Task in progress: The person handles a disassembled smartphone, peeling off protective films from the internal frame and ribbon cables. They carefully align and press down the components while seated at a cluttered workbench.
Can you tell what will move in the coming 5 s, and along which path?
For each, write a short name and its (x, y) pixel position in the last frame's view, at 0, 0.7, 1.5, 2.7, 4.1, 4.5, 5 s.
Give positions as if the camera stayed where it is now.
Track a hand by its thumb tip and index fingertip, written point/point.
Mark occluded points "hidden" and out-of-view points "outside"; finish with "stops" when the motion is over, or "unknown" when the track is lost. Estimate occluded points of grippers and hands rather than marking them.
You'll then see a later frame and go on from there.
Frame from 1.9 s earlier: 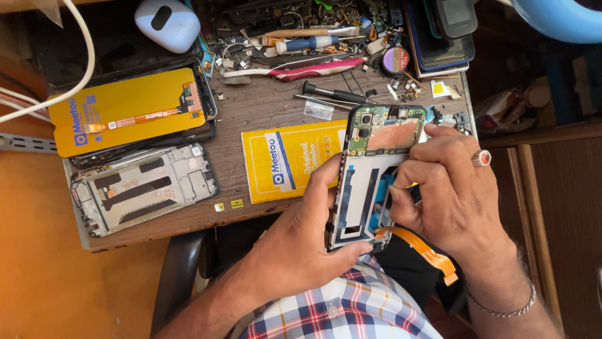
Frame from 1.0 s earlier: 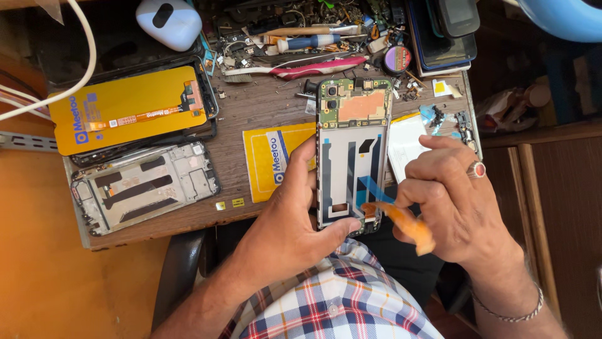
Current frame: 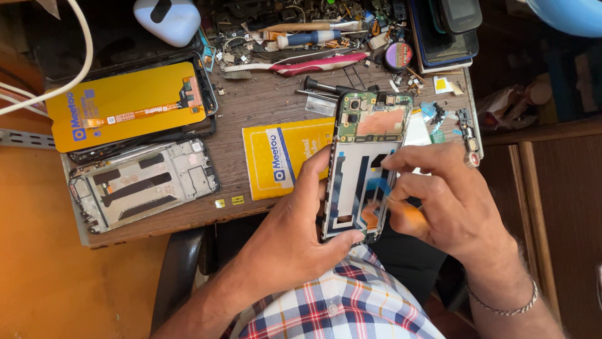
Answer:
opened smartphone with green circuit board and ribbon cables: (365, 165) (373, 168) (380, 170) (383, 170) (380, 170) (378, 170) (377, 177)
left hand: (357, 236)/(336, 147) (357, 235)/(342, 150) (360, 239)/(346, 156) (362, 245)/(347, 157) (362, 245)/(345, 157) (360, 245)/(343, 158) (359, 250)/(346, 161)
right hand: (381, 199)/(402, 183) (377, 201)/(397, 178) (382, 216)/(383, 193) (391, 233)/(385, 204) (389, 227)/(384, 203) (390, 231)/(383, 200) (387, 231)/(384, 206)

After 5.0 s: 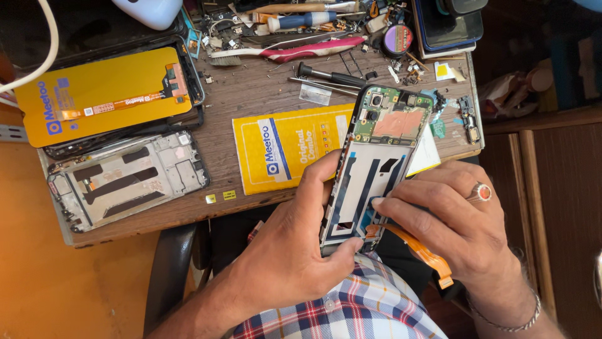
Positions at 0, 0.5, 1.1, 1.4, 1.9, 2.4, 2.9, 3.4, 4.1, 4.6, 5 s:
opened smartphone with green circuit board and ribbon cables: (375, 169) (384, 170) (379, 169) (377, 167) (370, 167) (372, 172) (364, 181) (346, 184) (344, 181) stops
left hand: (357, 245)/(343, 153) (359, 250)/(346, 155) (358, 248)/(344, 151) (357, 246)/(344, 149) (351, 247)/(336, 151) (353, 251)/(340, 155) (348, 229)/(335, 155) (348, 205)/(328, 127) (345, 200)/(322, 124) stops
right hand: (385, 226)/(383, 200) (382, 218)/(389, 199) (388, 229)/(383, 201) (386, 232)/(376, 201) (379, 222)/(375, 198) (384, 228)/(375, 204) (386, 241)/(371, 211) (379, 241)/(361, 210) (369, 242)/(358, 215) stops

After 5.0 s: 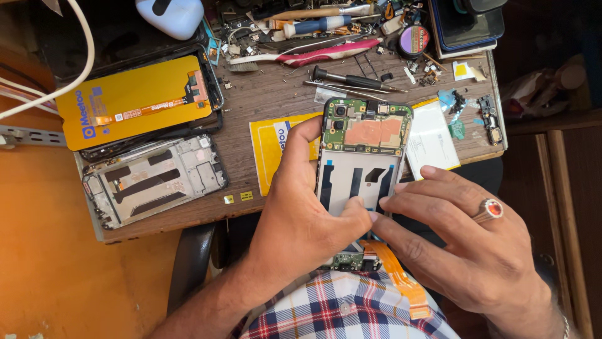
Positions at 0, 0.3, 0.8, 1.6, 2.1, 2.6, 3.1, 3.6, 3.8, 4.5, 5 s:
left hand: (359, 201)/(334, 126) (361, 208)/(336, 129) (361, 207)/(335, 128) (361, 214)/(333, 135) (362, 219)/(330, 140) (364, 220)/(329, 143) (374, 219)/(333, 145) (374, 218)/(333, 143) (375, 217)/(333, 142) (373, 214)/(328, 141) (372, 215)/(327, 142)
right hand: (383, 241)/(374, 219) (386, 244)/(377, 222) (387, 251)/(376, 225) (395, 240)/(385, 217) (399, 250)/(386, 219) (394, 246)/(386, 222) (389, 244)/(383, 222) (398, 251)/(386, 223) (401, 251)/(388, 221) (398, 256)/(387, 219) (390, 244)/(384, 220)

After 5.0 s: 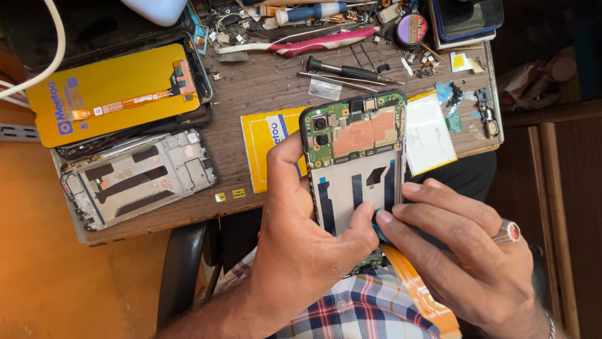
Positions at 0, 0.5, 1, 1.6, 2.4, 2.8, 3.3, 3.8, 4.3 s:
opened smartphone with green circuit board and ribbon cables: (356, 181) (355, 181) (355, 183) (355, 182) (357, 183) (355, 181) (355, 183) (351, 178) (350, 290)
left hand: (370, 211)/(322, 136) (369, 209)/(322, 135) (368, 211)/(322, 139) (370, 209)/(322, 136) (358, 203)/(325, 135) (355, 202)/(324, 137) (359, 206)/(324, 135) (355, 205)/(334, 146) (299, 286)/(322, 244)
right hand: (388, 241)/(382, 216) (383, 236)/(379, 216) (381, 242)/(378, 218) (389, 243)/(382, 220) (385, 248)/(384, 221) (387, 237)/(380, 209) (387, 239)/(377, 215) (390, 229)/(386, 213) (411, 299)/(391, 293)

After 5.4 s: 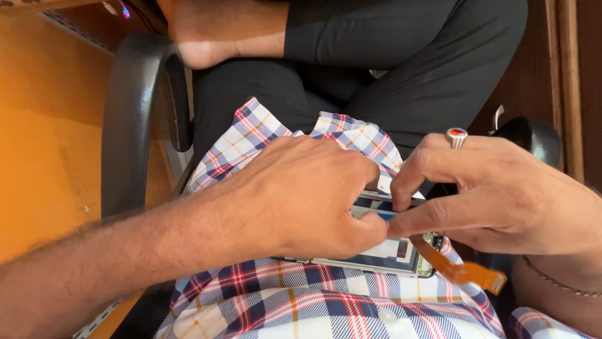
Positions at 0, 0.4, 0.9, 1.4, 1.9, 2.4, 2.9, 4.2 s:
opened smartphone with green circuit board and ribbon cables: (350, 231) (339, 223) (333, 229) (344, 224) (359, 231) (366, 240) (368, 247) (369, 254)
left hand: (364, 225)/(340, 206) (373, 219)/(334, 201) (370, 227)/(328, 202) (370, 229)/(337, 201) (355, 230)/(341, 214) (365, 234)/(354, 215) (369, 242)/(365, 212) (365, 245)/(365, 215)
right hand: (433, 230)/(399, 230) (454, 306)/(437, 269) (414, 252)/(432, 247) (396, 237)/(396, 211) (396, 242)/(397, 217) (403, 258)/(404, 231) (404, 267)/(404, 235) (405, 274)/(405, 241)

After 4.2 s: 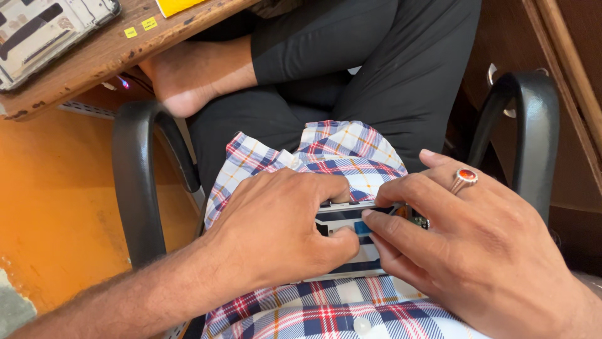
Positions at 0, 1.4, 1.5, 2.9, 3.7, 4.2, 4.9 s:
opened smartphone with green circuit board and ribbon cables: (346, 241) (337, 252) (336, 253) (343, 257) (341, 256) (342, 258) (343, 260)
left hand: (339, 233)/(341, 205) (344, 245)/(336, 220) (342, 246)/(335, 220) (341, 244)/(339, 220) (343, 244)/(340, 216) (339, 245)/(329, 234) (340, 251)/(332, 234)
right hand: (383, 253)/(375, 221) (378, 257)/(372, 232) (378, 257)/(372, 232) (393, 260)/(392, 239) (384, 255)/(380, 232) (384, 258)/(379, 235) (384, 262)/(375, 234)

